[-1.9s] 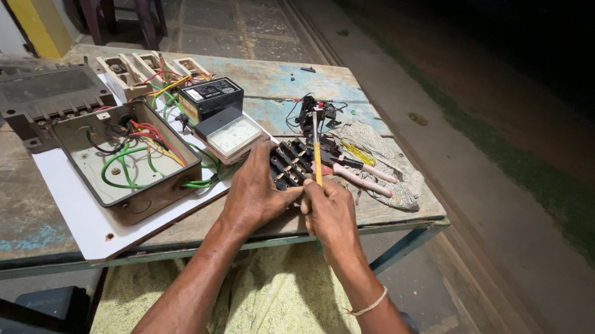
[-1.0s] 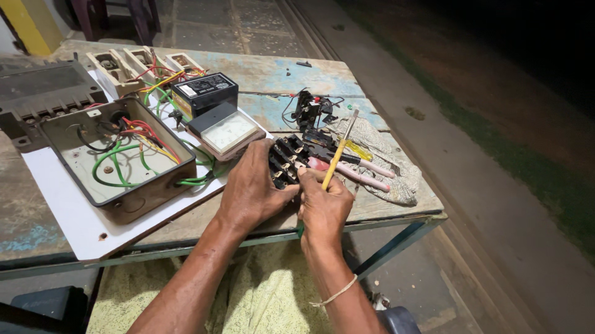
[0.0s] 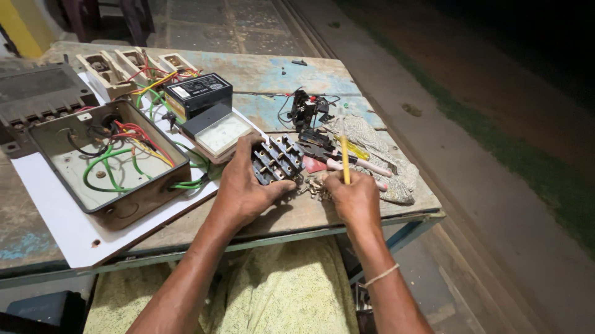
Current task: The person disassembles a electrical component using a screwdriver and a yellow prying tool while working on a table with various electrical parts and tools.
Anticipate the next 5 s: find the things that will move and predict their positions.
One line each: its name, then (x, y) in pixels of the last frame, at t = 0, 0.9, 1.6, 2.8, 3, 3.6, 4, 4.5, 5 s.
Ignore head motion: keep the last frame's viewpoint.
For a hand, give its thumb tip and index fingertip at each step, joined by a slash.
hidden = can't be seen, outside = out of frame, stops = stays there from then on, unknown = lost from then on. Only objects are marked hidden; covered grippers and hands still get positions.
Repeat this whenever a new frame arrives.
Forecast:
yellow screwdriver with green handle: (346, 167) (323, 169) (311, 178) (290, 186) (289, 186) (295, 187) (295, 186) (316, 175) (304, 182)
left hand: (295, 187)/(263, 142) (294, 191)/(266, 140) (283, 186)/(262, 139) (281, 184)/(262, 137) (282, 183)/(262, 139) (286, 186)/(261, 141) stops
right hand: (328, 179)/(328, 185) (304, 180)/(302, 192) (299, 190)/(296, 183) (290, 188)/(295, 180) (291, 187)/(294, 178) (297, 193)/(299, 184) (296, 193)/(300, 181) (299, 180)/(292, 193) (296, 191)/(291, 184)

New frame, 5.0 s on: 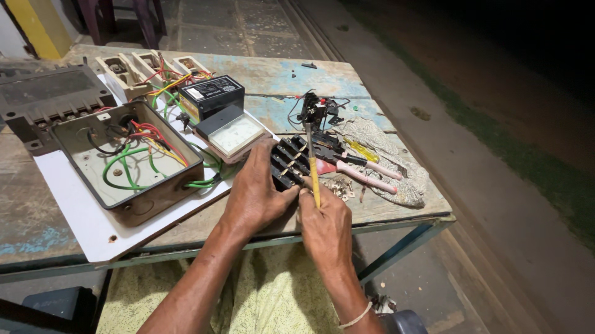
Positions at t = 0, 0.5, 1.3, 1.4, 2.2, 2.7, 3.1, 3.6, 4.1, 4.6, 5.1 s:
yellow screwdriver with green handle: (315, 184) (322, 171) (318, 167) (329, 172) (330, 185) (334, 191) (328, 192) (331, 190) (331, 193) (332, 200) (329, 204)
right hand: (307, 193)/(302, 185) (301, 173)/(298, 177) (301, 165)/(302, 181) (313, 172)/(307, 176) (330, 192)/(333, 209) (339, 200)/(348, 210) (330, 197)/(338, 215) (336, 197)/(340, 200) (338, 205)/(341, 215) (335, 206)/(344, 219) (337, 211)/(336, 226)

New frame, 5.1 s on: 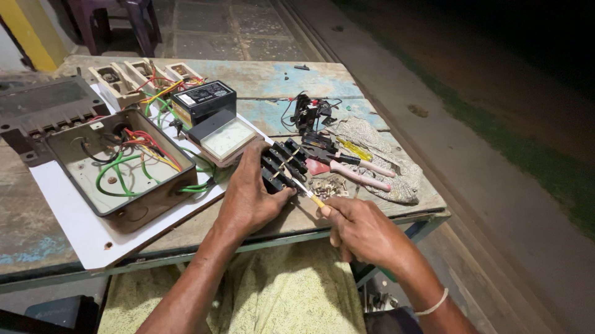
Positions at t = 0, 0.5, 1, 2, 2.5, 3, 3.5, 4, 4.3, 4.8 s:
left hand: (292, 191)/(267, 145) (292, 190)/(267, 143) (292, 191)/(269, 145) (291, 191)/(270, 147) (291, 190)/(267, 145) (290, 192)/(280, 145) (290, 190)/(281, 153) stops
right hand: (328, 211)/(329, 226) (320, 202)/(314, 221) (296, 178)/(309, 210) (295, 176)/(320, 214) (300, 182)/(307, 210) (300, 182)/(307, 208) (299, 176)/(310, 207) (293, 172)/(305, 200) (293, 171)/(303, 203) (294, 180)/(305, 206)

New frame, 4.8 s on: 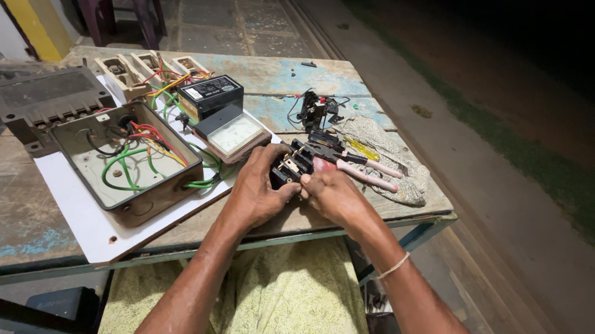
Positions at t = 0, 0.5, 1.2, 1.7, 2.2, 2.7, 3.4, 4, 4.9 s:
small metal contact strip: (292, 166) (291, 166) (290, 165) (290, 166) (290, 165) (290, 165) (290, 162) (315, 150) hidden
right hand: (303, 177)/(313, 203) (304, 176)/(310, 199) (307, 177)/(311, 198) (301, 173)/(304, 200) (320, 176)/(318, 178) (307, 176)/(312, 191) (298, 166)/(306, 193) (322, 155)/(333, 182) (338, 174)/(357, 190)

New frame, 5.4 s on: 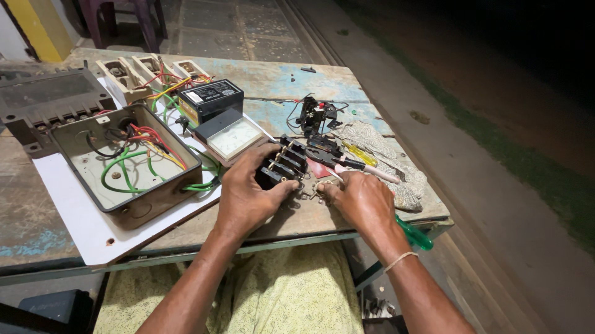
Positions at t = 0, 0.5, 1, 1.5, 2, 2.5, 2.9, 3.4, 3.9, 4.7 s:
yellow screwdriver with green handle: (381, 208) (370, 206) (394, 212) (388, 194) (350, 170) (337, 168) (343, 167) (322, 167) (323, 164) (319, 167)
black contactor block: (282, 164) (275, 165) (285, 170) (284, 174) (283, 175) (279, 180) (281, 185) (281, 190) (281, 183) (283, 183)
left hand: (295, 185)/(276, 146) (289, 183)/(268, 147) (295, 193)/(283, 154) (288, 196)/(277, 154) (294, 196)/(263, 151) (281, 200)/(267, 156) (282, 201)/(269, 155) (280, 199)/(269, 160) (276, 175)/(269, 160) (280, 207)/(262, 169)
right hand: (320, 189)/(345, 195) (303, 195)/(332, 188) (325, 206)/(343, 184) (390, 128)/(380, 161) (335, 153)/(329, 181) (326, 181)/(321, 174) (327, 191)/(329, 171) (307, 199)/(313, 172) (307, 188)/(306, 174) (321, 187)/(311, 172)

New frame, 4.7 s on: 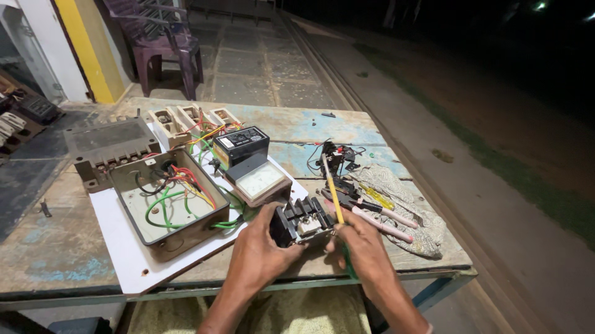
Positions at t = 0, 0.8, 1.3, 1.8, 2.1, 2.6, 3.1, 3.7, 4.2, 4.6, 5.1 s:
yellow screwdriver with green handle: (337, 208) (356, 263) (353, 271) (351, 276) (353, 276) (355, 273) (357, 263) stops
left hand: (300, 246)/(284, 208) (317, 229)/(286, 206) (315, 231)/(277, 205) (313, 237)/(278, 210) (313, 238)/(281, 216) (313, 241)/(277, 217) (311, 238)/(275, 219) stops
right hand: (339, 227)/(330, 212) (377, 298)/(375, 274) (371, 297)/(368, 280) (375, 300)/(364, 284) (379, 297)/(362, 283) (376, 301)/(366, 267) (381, 291)/(375, 263) (387, 276)/(384, 265) (381, 274)/(383, 277) (380, 281)/(381, 266) (380, 282)/(384, 261)

